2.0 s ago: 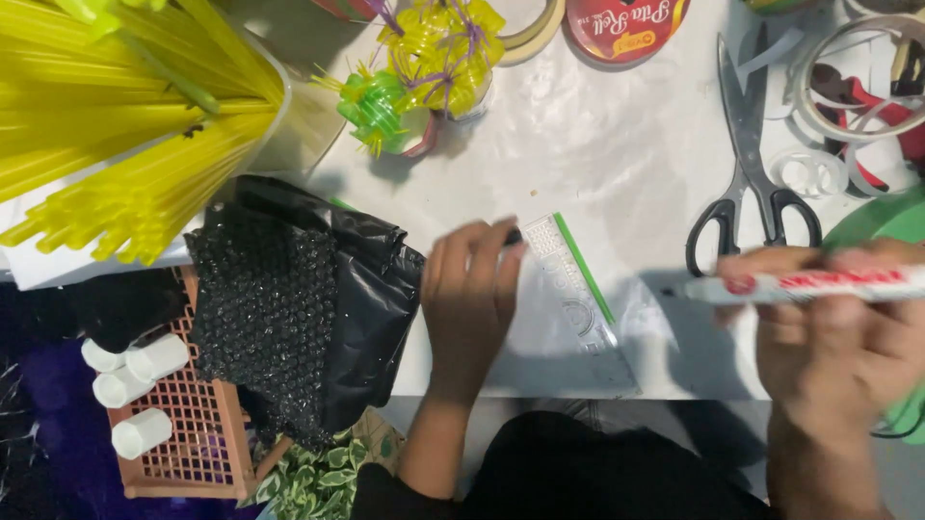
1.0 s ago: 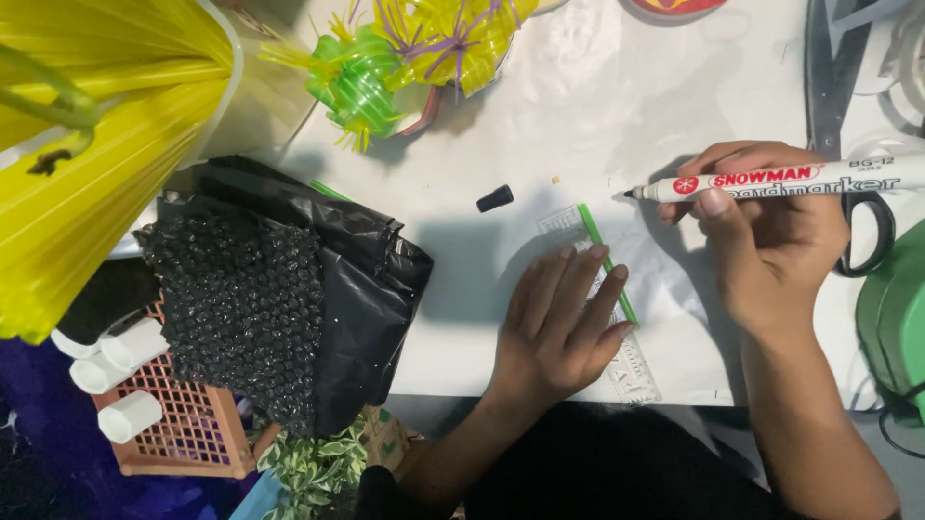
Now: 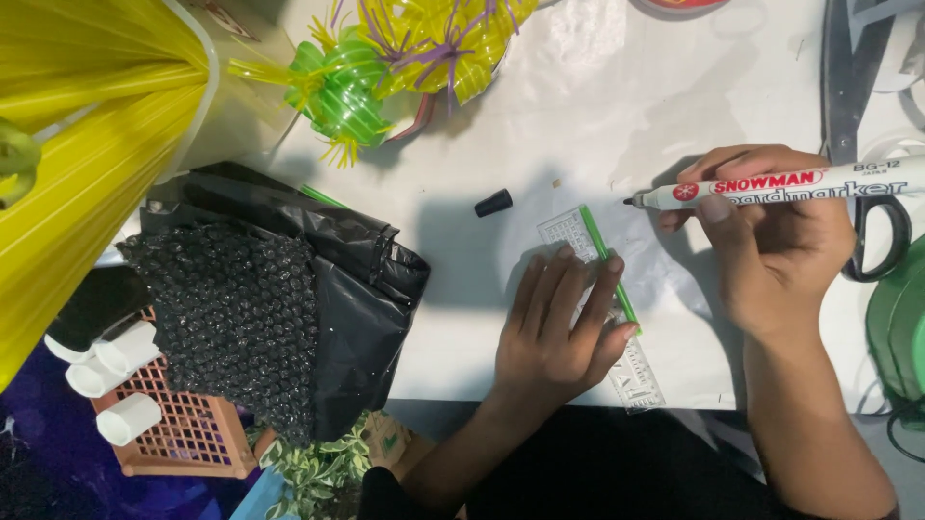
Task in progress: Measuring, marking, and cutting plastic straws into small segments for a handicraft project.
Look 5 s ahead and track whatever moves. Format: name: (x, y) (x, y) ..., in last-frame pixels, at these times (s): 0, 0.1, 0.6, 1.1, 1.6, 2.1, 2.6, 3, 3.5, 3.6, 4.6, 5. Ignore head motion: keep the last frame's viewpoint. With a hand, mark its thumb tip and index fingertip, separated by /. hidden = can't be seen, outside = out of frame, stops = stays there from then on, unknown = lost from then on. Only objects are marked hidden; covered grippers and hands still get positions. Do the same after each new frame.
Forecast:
white Snowman board marker: (783, 186) (784, 185) (845, 255) (648, 230) (658, 211) (808, 203) (775, 185) (749, 189) (742, 186) stops
right hand: (707, 187)/(720, 180) (708, 187)/(720, 178) (732, 241)/(734, 251) (608, 245)/(622, 221) (609, 250)/(632, 231) (801, 197)/(723, 196) (749, 178)/(738, 175) (661, 208)/(676, 198) (652, 213)/(669, 203) stops

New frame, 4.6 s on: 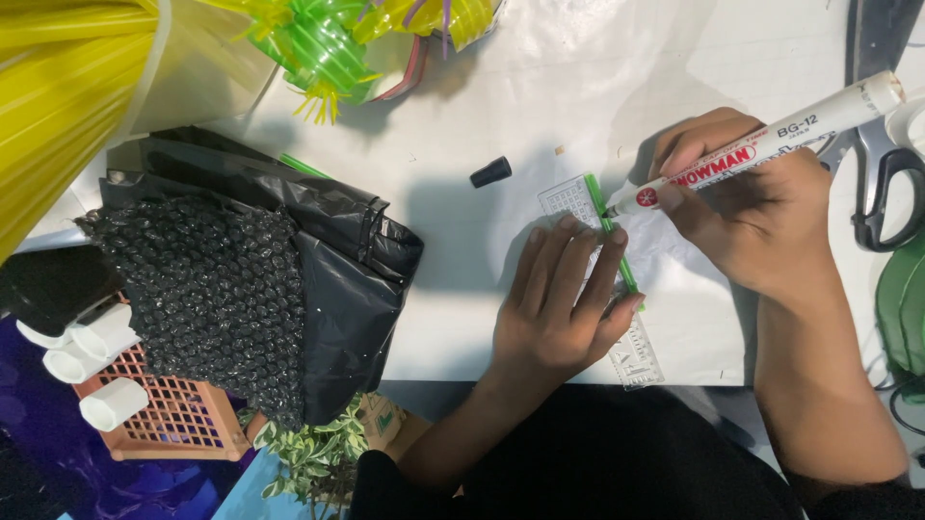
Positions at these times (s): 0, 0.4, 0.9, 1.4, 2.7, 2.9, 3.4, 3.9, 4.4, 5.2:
white Snowman board marker: (752, 150) (757, 149) (785, 156) (813, 229) (771, 222) (770, 222) (771, 223) (795, 230) (798, 265) (771, 263)
right hand: (656, 184)/(672, 172) (659, 182)/(677, 170) (707, 157)/(726, 155) (749, 217)/(765, 218) (670, 236)/(697, 221) (669, 237)/(695, 225) (671, 233)/(697, 224) (709, 232)/(732, 237) (699, 265)/(722, 272) (680, 271)/(704, 265)

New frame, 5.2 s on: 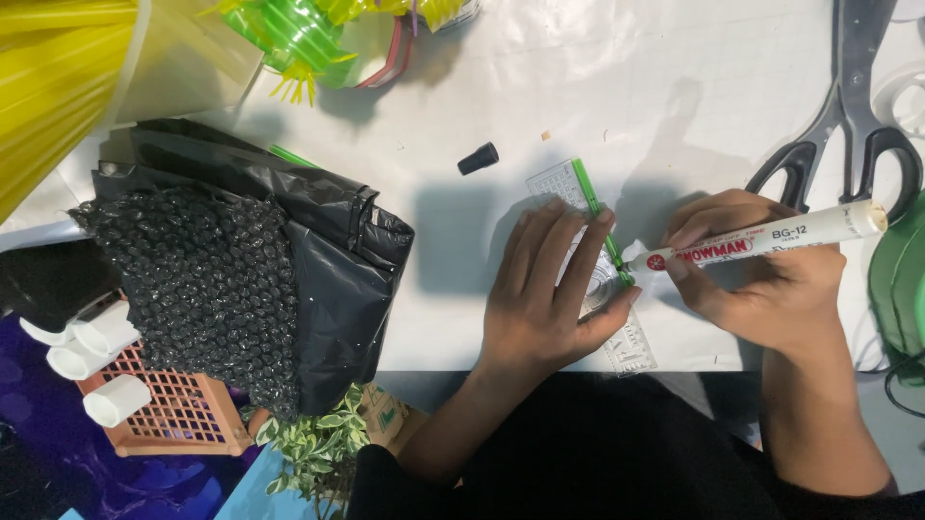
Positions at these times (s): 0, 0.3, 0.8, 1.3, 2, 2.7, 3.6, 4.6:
white Snowman board marker: (754, 243) (754, 243) (788, 230) (688, 163) (704, 155) stops
green plastic straw: (604, 227) (604, 227) (604, 227) (604, 227) (602, 213) (636, 215) (646, 181) (612, 187)
black-handled scissors: (850, 104) (850, 104) (850, 104) (850, 104) (850, 104) (850, 104) (848, 104) (850, 200)
left hand: (639, 278)/(606, 218) (638, 279)/(606, 219) (637, 281)/(605, 220) (635, 292)/(607, 228) (585, 309)/(572, 234) (633, 247)/(627, 211) (640, 207)/(650, 187) (600, 204)/(610, 199)
right hand: (665, 253)/(688, 247) (663, 254)/(686, 248) (712, 231)/(724, 233) (707, 174)/(679, 143) (626, 282)/(645, 279) (647, 291)/(674, 292) (790, 204)/(875, 175) (812, 280)/(841, 257)

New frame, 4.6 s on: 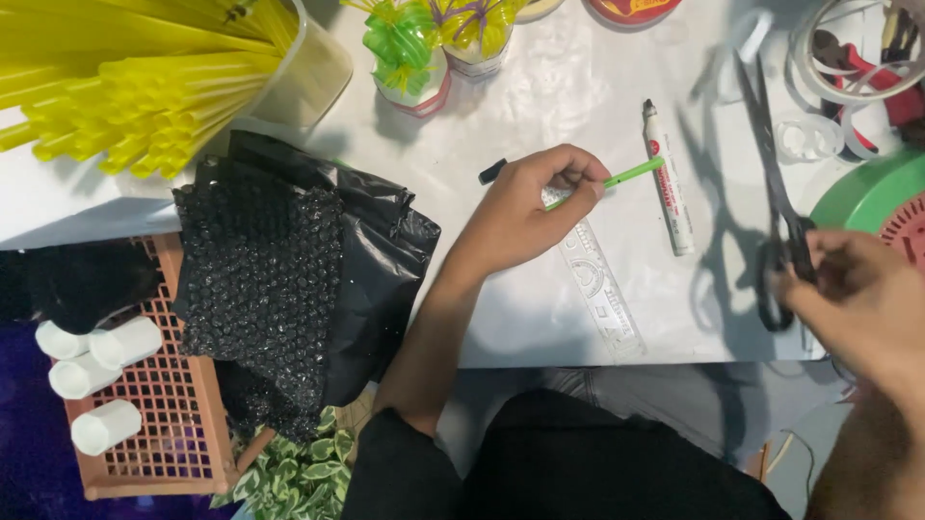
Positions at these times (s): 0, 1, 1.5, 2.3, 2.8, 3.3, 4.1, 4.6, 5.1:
green plastic straw: (604, 183) (635, 234) (639, 236) (618, 240) (613, 241) (620, 263) (633, 237) (631, 221) (637, 225)
black-handled scissors: (781, 209) (661, 288) (661, 287) (655, 292) (752, 240) (792, 235) (819, 236) (667, 298) (657, 278)
left hand: (598, 188)/(604, 188) (629, 233)/(635, 239) (632, 238)/(639, 239) (623, 237)/(633, 237) (636, 240)/(642, 242) (644, 262)/(646, 263) (629, 239)/(635, 241) (625, 221)/(635, 223) (634, 227)/(640, 226)
right hand: (766, 276)/(785, 258) (679, 361)/(658, 360) (675, 357)/(662, 359) (652, 343)/(659, 367) (666, 330)/(682, 302) (661, 269)/(699, 257) (693, 275)/(722, 260) (679, 382)/(655, 377) (667, 358)/(647, 363)

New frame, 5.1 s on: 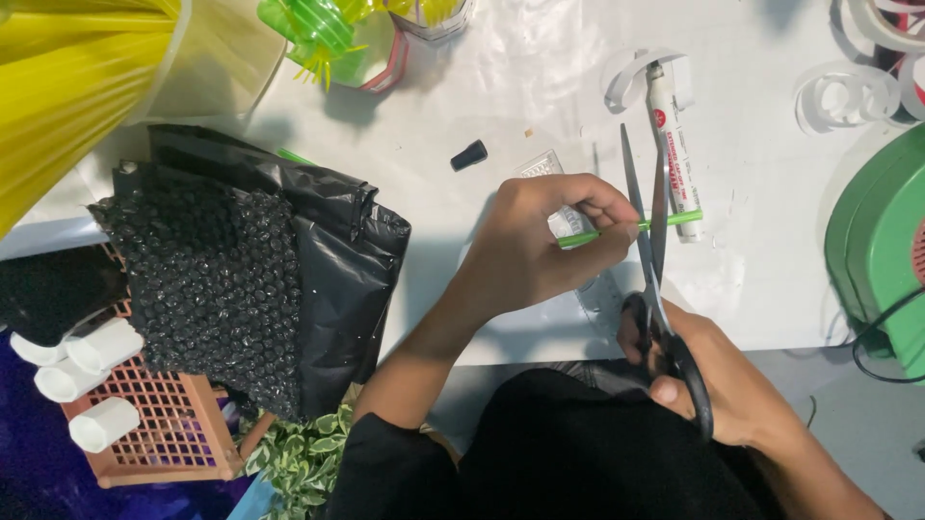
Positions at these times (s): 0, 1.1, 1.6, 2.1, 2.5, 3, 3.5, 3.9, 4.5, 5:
green plastic straw: (630, 228) (609, 220) (597, 217) (613, 250) (651, 241) (635, 174) (656, 198) (658, 204) (651, 207) (631, 201)
black-handled scissors: (653, 286) (642, 277) (728, 264) (853, 225) (881, 235) (689, 308) (657, 283) (656, 278) (650, 272) (642, 269)
left hand: (626, 231)/(634, 229) (607, 225)/(622, 227) (625, 215)/(636, 207) (650, 265)/(654, 224) (635, 253)/(641, 246) (607, 189)/(613, 182) (633, 213)/(638, 205) (635, 219)/(642, 208) (626, 216)/(638, 208) (615, 211)/(628, 206)
right hand: (661, 379)/(642, 366) (636, 331)/(638, 362) (688, 352)/(667, 326) (670, 248)/(718, 240) (711, 234)/(760, 223) (690, 403)/(648, 376) (647, 364)/(631, 354) (645, 357)/(627, 348) (635, 331)/(630, 353) (630, 322)/(625, 353)

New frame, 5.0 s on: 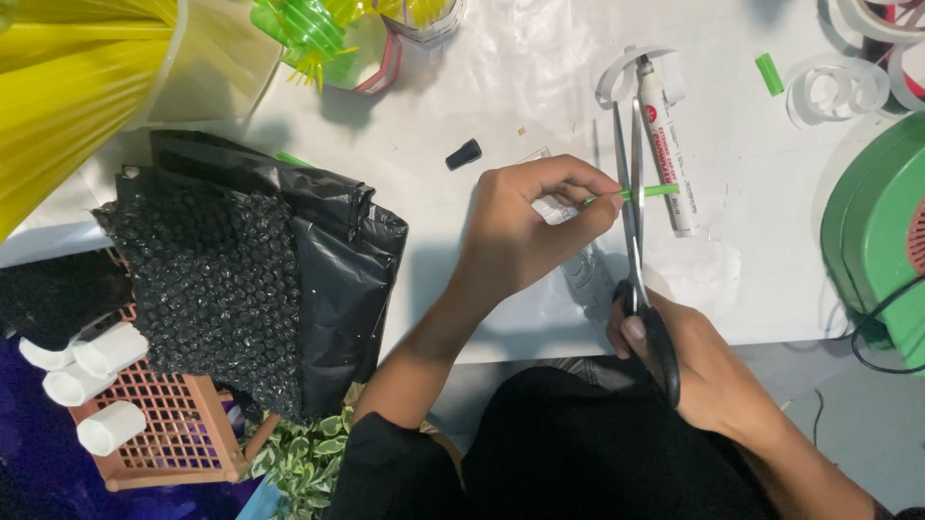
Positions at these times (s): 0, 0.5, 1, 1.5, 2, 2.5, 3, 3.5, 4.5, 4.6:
green plastic straw: (623, 195) (604, 198) (562, 135) (583, 139) (604, 147) (585, 164) (594, 169) (604, 175) hidden hidden
black-handled scissors: (636, 263) (628, 262) (694, 261) (625, 254) (635, 255) stops
short green straw segment: hidden (642, 160) (642, 160) (642, 160) (647, 163) (639, 189) (656, 221) (664, 228) (633, 167) (636, 168)
left hand: (607, 205)/(620, 199) (599, 206)/(612, 200) (564, 140)/(568, 129) (583, 145)/(590, 130) (599, 152)/(600, 142) (624, 179)/(639, 152) (644, 227)/(658, 213) (642, 230)/(653, 232) (615, 160)/(613, 159) (618, 161)/(615, 159)
right hand: (626, 316)/(623, 348) (622, 312)/(627, 357) (672, 337)/(695, 314) (643, 312)/(692, 268) (664, 182)/(664, 170) (656, 180)/(657, 178) (706, 194)/(669, 205) (674, 193)/(652, 218) outside outside

